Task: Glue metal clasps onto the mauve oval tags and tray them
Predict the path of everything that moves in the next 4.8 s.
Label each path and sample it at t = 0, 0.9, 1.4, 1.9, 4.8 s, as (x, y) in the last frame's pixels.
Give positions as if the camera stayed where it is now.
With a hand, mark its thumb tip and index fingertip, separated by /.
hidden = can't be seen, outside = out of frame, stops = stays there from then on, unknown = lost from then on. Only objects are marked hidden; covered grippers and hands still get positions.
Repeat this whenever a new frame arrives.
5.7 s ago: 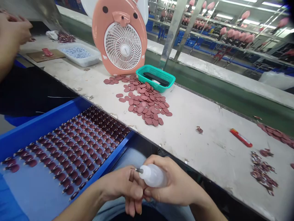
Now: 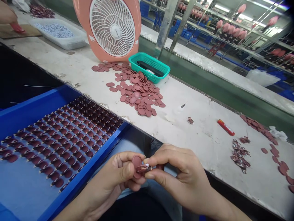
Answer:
mauve oval tag: (137, 166) (136, 165) (132, 167) (130, 167) hidden
small metal clasp: (145, 167) (140, 173) (137, 174) (135, 172) hidden
left hand: (137, 164)/(142, 161) (134, 166)/(140, 163) (132, 166)/(138, 163) (130, 167)/(136, 163) (81, 125)/(82, 116)
right hand: (146, 174)/(145, 168) (142, 176)/(139, 172) (142, 178)/(134, 174) (138, 176)/(133, 171) (170, 126)/(195, 114)

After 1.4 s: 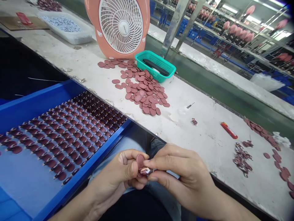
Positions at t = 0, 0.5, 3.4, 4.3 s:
translucent glue bottle: (183, 112) (183, 112) (183, 112) (172, 135)
left hand: (141, 163)/(145, 161) (139, 164)/(143, 160) (86, 120)/(88, 112) (144, 130)/(145, 130)
right hand: (151, 175)/(143, 171) (146, 174)/(141, 168) (175, 125)/(201, 115) (160, 138)/(164, 131)

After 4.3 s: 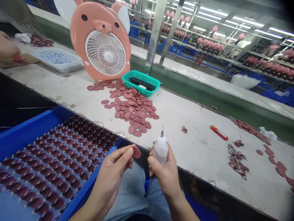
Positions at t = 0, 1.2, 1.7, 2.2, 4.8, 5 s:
translucent glue bottle: (160, 152) (192, 207) hidden hidden (169, 119) (169, 119)
mauve oval tag: (136, 152) (132, 179) (131, 182) (130, 181) (140, 160) (136, 174)
small metal clasp: hidden hidden hidden hidden (187, 119) (146, 166)
left hand: (133, 150)/(135, 148) (135, 185)/(133, 170) (134, 190)/(132, 172) (134, 188)/(132, 171) (140, 155)/(140, 154) (139, 171)/(142, 170)
right hand: (149, 157)/(154, 146) (183, 217)/(176, 187) unknown

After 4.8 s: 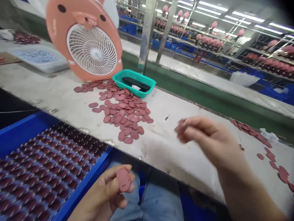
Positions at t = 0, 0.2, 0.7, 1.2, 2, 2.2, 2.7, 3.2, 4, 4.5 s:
mauve oval tag: (123, 180) (115, 203) (106, 220) outside outside (110, 220) (112, 219) (118, 212) (120, 212) outside
small metal clasp: (181, 128) (126, 192) (113, 216) outside outside outside outside (118, 202) (119, 199) (117, 214)
left hand: (122, 175)/(126, 169) (115, 203)/(125, 193) outside/(117, 209) outside/(116, 211) outside/(116, 208) (112, 220)/(119, 203) outside/(121, 204) (123, 198)/(116, 200) (114, 197)/(116, 198) outside/(115, 212)
right hand: (185, 129)/(182, 126) (127, 202)/(121, 198) outside/(107, 220) outside outside outside outside (120, 215)/(120, 210) (118, 219)/(122, 214) outside

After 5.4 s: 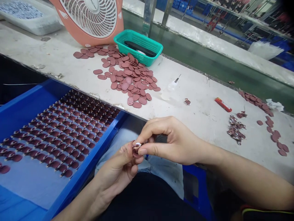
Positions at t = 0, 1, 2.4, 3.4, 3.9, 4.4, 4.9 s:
mauve oval tag: (136, 152) (137, 145) hidden (127, 162) (159, 146) (182, 151) (181, 158)
small metal clasp: (137, 146) (145, 132) (161, 142) (166, 136) (185, 123) (177, 121) (171, 125)
left hand: (136, 149)/(133, 149) (135, 142)/(138, 143) (158, 150)/(154, 159) (131, 147)/(134, 142) (143, 109)/(165, 109) (164, 122)/(175, 128) (192, 175)/(173, 163)
right hand: (137, 153)/(136, 151) (144, 140)/(147, 134) (157, 153)/(160, 144) (167, 140)/(166, 135) (179, 129)/(186, 120) (180, 126)/(175, 121) (177, 129)/(168, 124)

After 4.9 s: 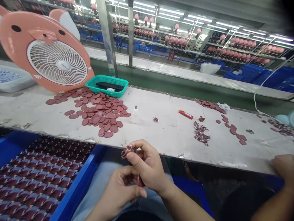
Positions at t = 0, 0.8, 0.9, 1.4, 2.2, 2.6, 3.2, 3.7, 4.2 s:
mauve oval tag: (140, 181) (121, 187) (117, 189) (112, 189) (109, 189) (107, 190) (101, 194) (100, 197) (103, 193)
small metal clasp: (127, 151) (128, 183) (125, 184) (117, 182) (111, 186) (108, 189) (107, 193) (105, 197) (105, 195)
left hand: (150, 196)/(140, 189) (115, 194)/(128, 176) (111, 198)/(124, 176) (106, 196)/(121, 181) (102, 196)/(117, 179) (100, 200)/(116, 180) (94, 205)/(114, 181) (92, 209)/(114, 183) (97, 206)/(115, 182)
right hand: (127, 154)/(127, 150) (128, 190)/(127, 182) (124, 191)/(123, 182) (118, 188)/(117, 183) (111, 192)/(112, 186) (108, 195)/(107, 190) (105, 201)/(100, 193) (103, 208)/(99, 199) (104, 202)/(98, 197)

